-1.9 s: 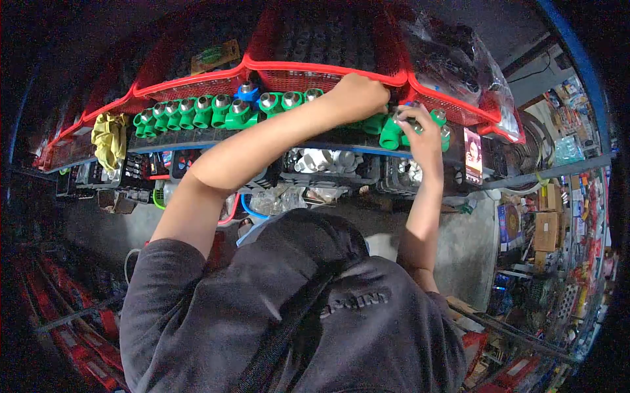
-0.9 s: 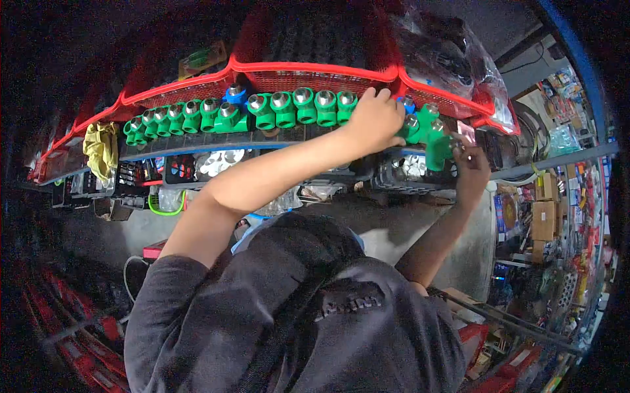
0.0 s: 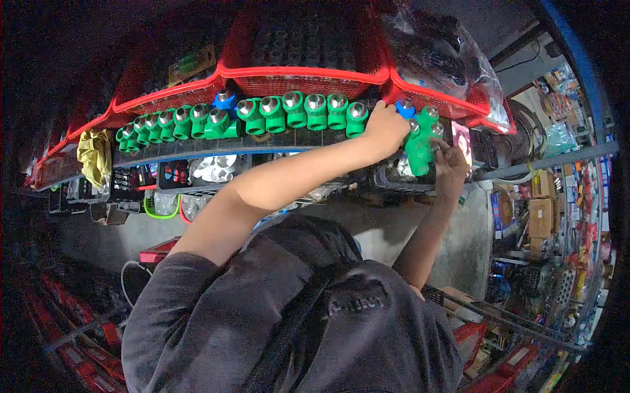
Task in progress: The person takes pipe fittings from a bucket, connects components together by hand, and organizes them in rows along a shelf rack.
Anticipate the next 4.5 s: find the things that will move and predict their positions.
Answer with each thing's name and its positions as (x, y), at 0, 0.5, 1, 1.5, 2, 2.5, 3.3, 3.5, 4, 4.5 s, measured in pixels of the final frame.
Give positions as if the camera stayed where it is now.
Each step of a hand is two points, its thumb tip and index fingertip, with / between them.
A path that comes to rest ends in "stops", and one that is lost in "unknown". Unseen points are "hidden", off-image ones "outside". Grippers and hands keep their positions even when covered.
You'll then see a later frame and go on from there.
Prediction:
green tee fitting with metal insert: (419, 154) (416, 158) (380, 120) (377, 120) (377, 118) (377, 116) (374, 117) (372, 117) (376, 117) (377, 116)
left hand: (397, 141)/(393, 130) (380, 152)/(369, 140) (343, 142)/(339, 144) (346, 139)/(342, 142) (343, 137)/(341, 135) (344, 134)/(344, 130) (335, 104)/(327, 106) (331, 104)/(327, 107) (334, 109)/(332, 95) (299, 166)/(297, 145)
right hand: (435, 150)/(445, 157) (432, 150)/(443, 155) (390, 113)/(393, 113) (380, 113)/(381, 107) (380, 117)/(380, 100) (380, 109)/(380, 97) (364, 111)/(366, 99) (363, 109)/(366, 97) (379, 112)/(379, 98) (341, 149)/(342, 139)

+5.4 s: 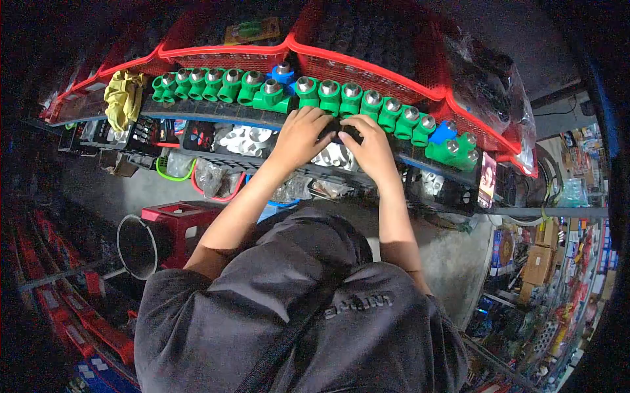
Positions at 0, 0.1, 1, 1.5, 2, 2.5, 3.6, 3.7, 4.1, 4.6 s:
left hand: (330, 137)/(330, 117) (330, 136)/(330, 118) (343, 137)/(340, 119) (363, 144)/(365, 122) (377, 145)/(378, 133) (323, 136)/(326, 124) (244, 88)/(254, 70) (245, 89)/(255, 71) (245, 94)/(251, 73) (254, 119)/(253, 85)
right hand: (343, 135)/(345, 123) (343, 135)/(345, 123) (373, 139)/(376, 134) (380, 218)/(381, 206) (390, 266)/(376, 252) (362, 237)/(352, 224) (266, 99)/(270, 78) (266, 102)/(270, 80) (267, 90)/(277, 87) (261, 78)/(272, 78)

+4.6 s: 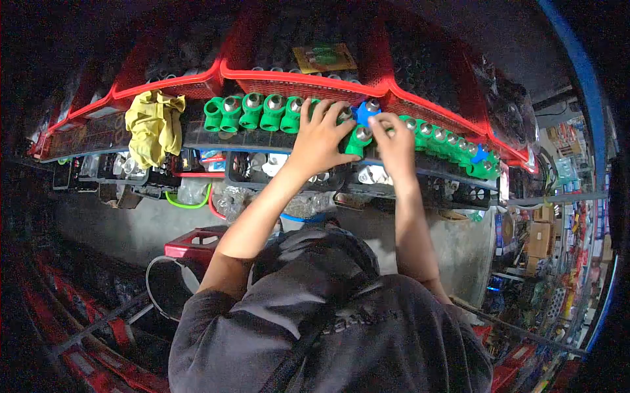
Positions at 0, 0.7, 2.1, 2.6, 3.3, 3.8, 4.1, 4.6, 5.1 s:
green tee fitting with metal insert: (358, 141) (357, 142) (358, 139) (355, 133) (353, 124) stops
blue tee fitting with metal insert: (368, 111) (366, 114) (372, 126) (371, 127) (370, 131) stops
plain green tee fitting: (214, 115) (214, 115) (214, 115) (214, 115) (214, 115) (214, 115) (214, 115) (192, 113) (192, 111)
left hand: (352, 156)/(353, 123) (350, 156)/(352, 124) (352, 155)/(351, 124) (354, 150)/(356, 116) (350, 138)/(351, 108) (353, 144)/(354, 107) (351, 144)/(351, 109) (187, 118)/(177, 113) (190, 115)/(176, 110)
right hand: (368, 120)/(373, 118) (367, 107)/(377, 108) (373, 121)/(386, 123) (372, 114)/(386, 119) (375, 127)/(378, 114) (370, 130)/(373, 110) (373, 133)/(377, 111) (253, 154)/(247, 138) (203, 120)/(193, 107)

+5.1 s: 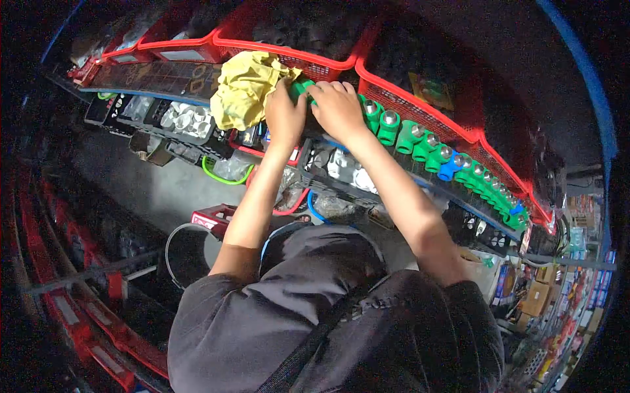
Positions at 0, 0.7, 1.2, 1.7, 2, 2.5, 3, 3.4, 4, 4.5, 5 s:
plain green tee fitting: (299, 90) (322, 101) (326, 104) (319, 101) (321, 100) (325, 98) (324, 101) (323, 97) (330, 103) (321, 100) (323, 95)
green tee fitting with metal insert: (354, 110) (341, 106) stops
left hand: (302, 94)/(288, 83) (334, 114)/(322, 85) (341, 116)/(334, 82) (362, 117)/(372, 92) (363, 116)/(370, 91) (340, 110)/(331, 86) (339, 115)/(322, 80) (344, 118)/(342, 87) (342, 117)/(344, 84) (326, 102)/(323, 83) (332, 102)/(326, 79)
right hand: (316, 104)/(310, 88) (346, 113)/(350, 95) (398, 135)/(401, 121) (408, 158)/(415, 145) (390, 155)/(399, 135) (445, 167)/(460, 159) (415, 141)/(421, 128) (428, 152)/(433, 144) (361, 112)/(363, 96) (391, 116)/(396, 103) (388, 127)/(396, 110)

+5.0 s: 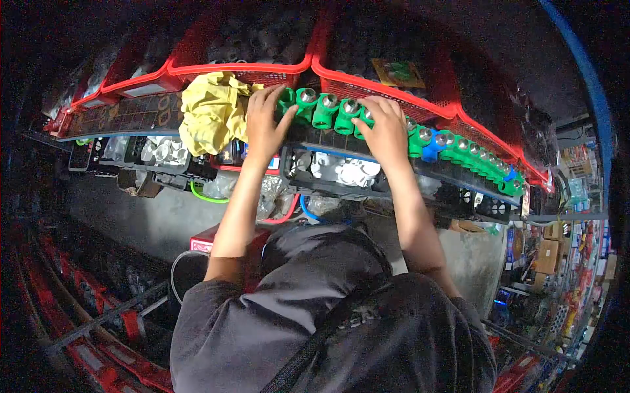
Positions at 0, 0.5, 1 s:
left hand: (294, 108)/(284, 86) (382, 140)/(390, 119) (407, 133)/(415, 123)
right hand: (358, 121)/(363, 102) (422, 150)/(437, 134) (424, 146)/(432, 131)

